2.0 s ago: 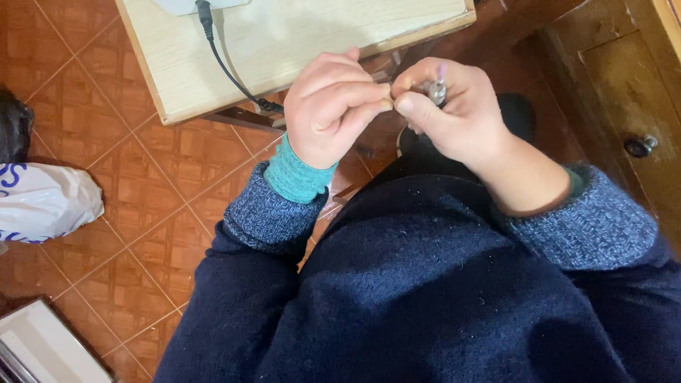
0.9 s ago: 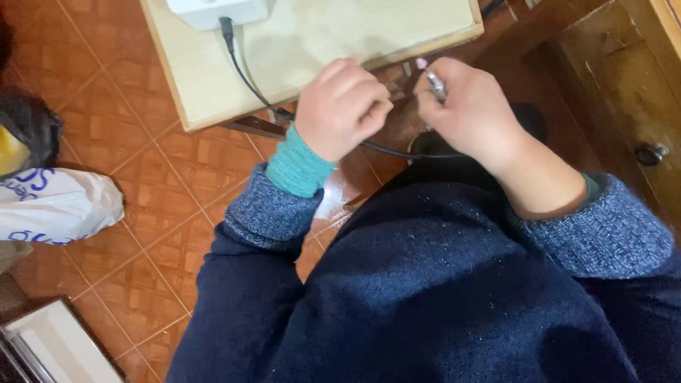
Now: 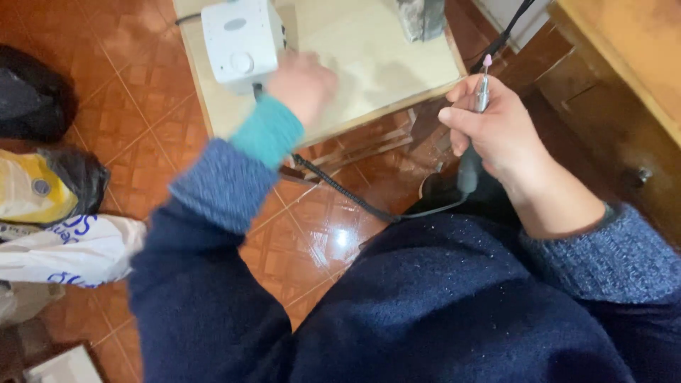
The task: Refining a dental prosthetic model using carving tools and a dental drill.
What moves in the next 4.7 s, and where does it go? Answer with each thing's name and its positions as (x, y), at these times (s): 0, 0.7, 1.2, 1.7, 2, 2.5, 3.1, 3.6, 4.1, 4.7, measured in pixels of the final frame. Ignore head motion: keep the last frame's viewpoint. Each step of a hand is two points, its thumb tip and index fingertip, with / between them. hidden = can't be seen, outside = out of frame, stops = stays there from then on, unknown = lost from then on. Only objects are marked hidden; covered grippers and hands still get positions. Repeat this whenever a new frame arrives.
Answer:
dental drill handpiece: (475, 138) (277, 69) (310, 60) stops
left hand: (321, 93)/(332, 82) (299, 98)/(293, 95) (535, 212)/(542, 206) outside outside outside outside outside outside outside
right hand: (444, 111)/(453, 98) (474, 149)/(510, 76) (594, 268)/(632, 242) outside outside outside outside outside outside outside

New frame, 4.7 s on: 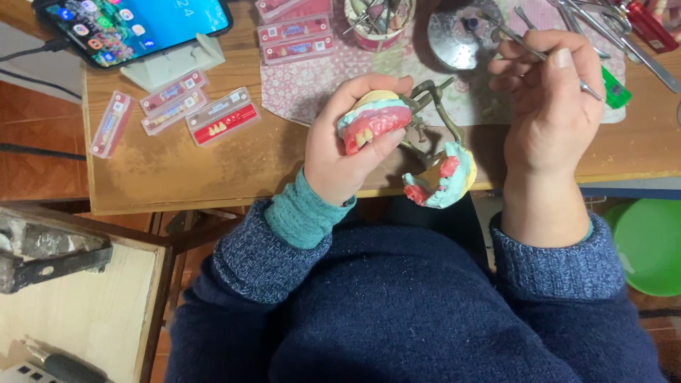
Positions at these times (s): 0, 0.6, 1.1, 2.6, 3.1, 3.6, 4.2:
dental model on articulator: (409, 145) (399, 122) (398, 120) (393, 136) (382, 130) (390, 126) (394, 130)
metal wax spatula: (547, 60) (399, 155) (395, 153) (622, 56) (528, 80) stops
small artificial tooth: hidden hidden hidden hidden (486, 103) (469, 108) hidden
left hand: (399, 134)/(393, 92) (393, 130)/(386, 88) (395, 127)/(383, 87) (393, 124)/(387, 77) (386, 116)/(383, 69) (391, 114)/(393, 72) (395, 117)/(395, 75)
right hand: (561, 57)/(535, 50) (409, 209)/(403, 168) (404, 208)/(399, 166) (589, 95)/(608, 26) (525, 96)/(522, 92) (479, 113)/(477, 103) (474, 119)/(480, 117)

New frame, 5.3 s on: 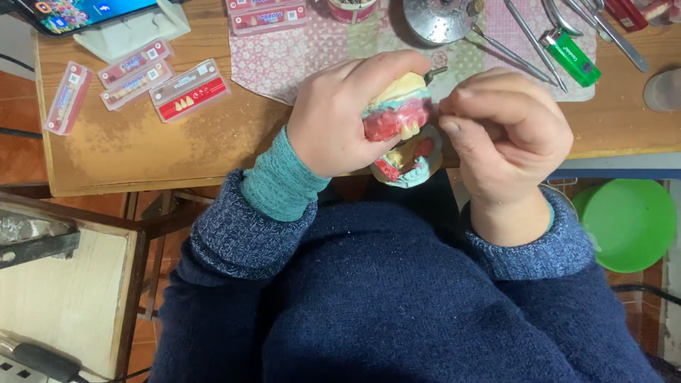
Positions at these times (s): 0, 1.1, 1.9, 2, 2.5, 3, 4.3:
left hand: (411, 124)/(415, 66) (415, 125)/(423, 65) (416, 121)/(418, 71) (417, 122)/(420, 72) (424, 128)/(423, 76) (415, 121)/(422, 73) (421, 122)/(423, 78)
right hand: (441, 114)/(459, 99) (431, 127)/(437, 114) (416, 132)/(435, 125) (416, 131)/(433, 129) (415, 130)/(429, 130) (423, 133)/(448, 127) (414, 127)/(431, 134)

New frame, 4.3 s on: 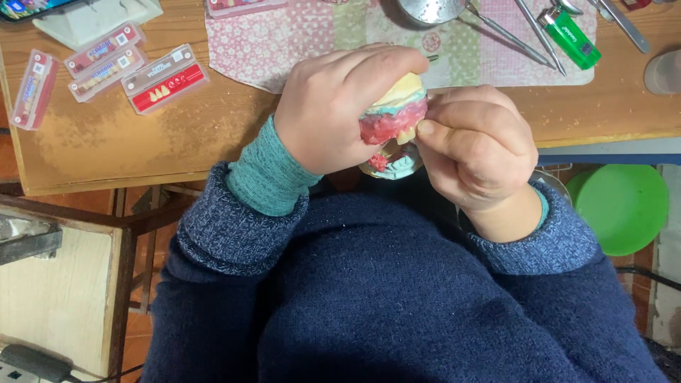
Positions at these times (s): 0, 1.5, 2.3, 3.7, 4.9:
dental model on articulator: (394, 124) (395, 121) (395, 121) (390, 104) (396, 116)
left hand: (413, 115)/(415, 67) (408, 116)/(413, 60) (412, 117)/(414, 60) (385, 128)/(397, 37) (410, 163)/(407, 82)
right hand: (406, 120)/(424, 128) (410, 127)/(430, 124) (409, 127)/(436, 122) (392, 175)/(448, 46) (386, 174)/(437, 87)

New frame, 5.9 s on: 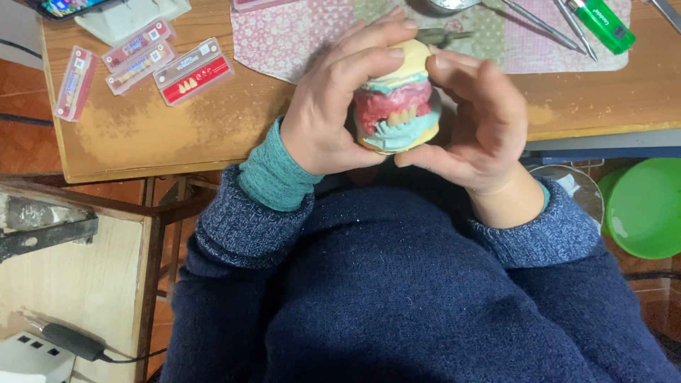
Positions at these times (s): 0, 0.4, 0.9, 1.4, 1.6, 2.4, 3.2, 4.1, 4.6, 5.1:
dental model on articulator: (397, 100) (388, 91) (387, 89) (387, 88) (386, 89) (388, 90) (402, 71) (406, 74) (326, 29) (311, 37)
translucent plastic bottle with nozzle: outside outside outside outside outside outside (540, 76) (572, 60) outside hidden
left hand: (414, 149)/(396, 58) (405, 126)/(397, 52) (411, 125)/(394, 52) (412, 126)/(394, 52) (407, 129)/(392, 53) (390, 131)/(383, 43) (401, 128)/(393, 19) (397, 135)/(397, 25) (342, 77)/outside (327, 78)/outside
right hand: (402, 168)/(487, 64) (393, 143)/(430, 74) (392, 145)/(424, 75) (391, 142)/(425, 73) (391, 143)/(423, 73) (449, 114)/(483, 81) (506, 124)/(547, 56) (527, 105)/(576, 29) outside (623, 67)/(641, 39)

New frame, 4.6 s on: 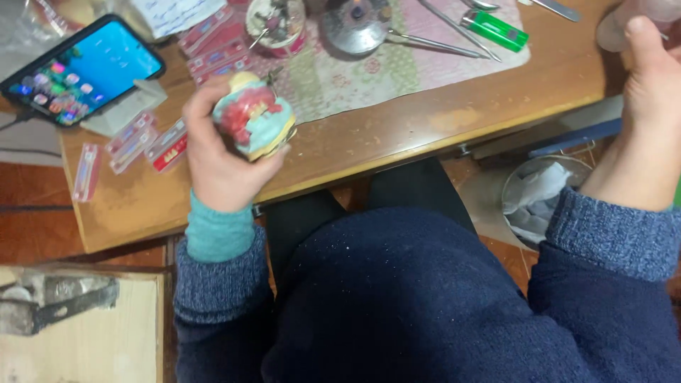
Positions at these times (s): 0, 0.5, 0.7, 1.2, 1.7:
left hand: (283, 145)/(221, 92) (276, 147)/(217, 105) (278, 150)/(215, 100) (279, 156)/(197, 96) (280, 236)/(247, 182)
right hand: (630, 27)/(649, 4) (533, 78)/(540, 52) (509, 95)/(526, 65) (306, 241)/(267, 202) (590, 133)/(621, 139)

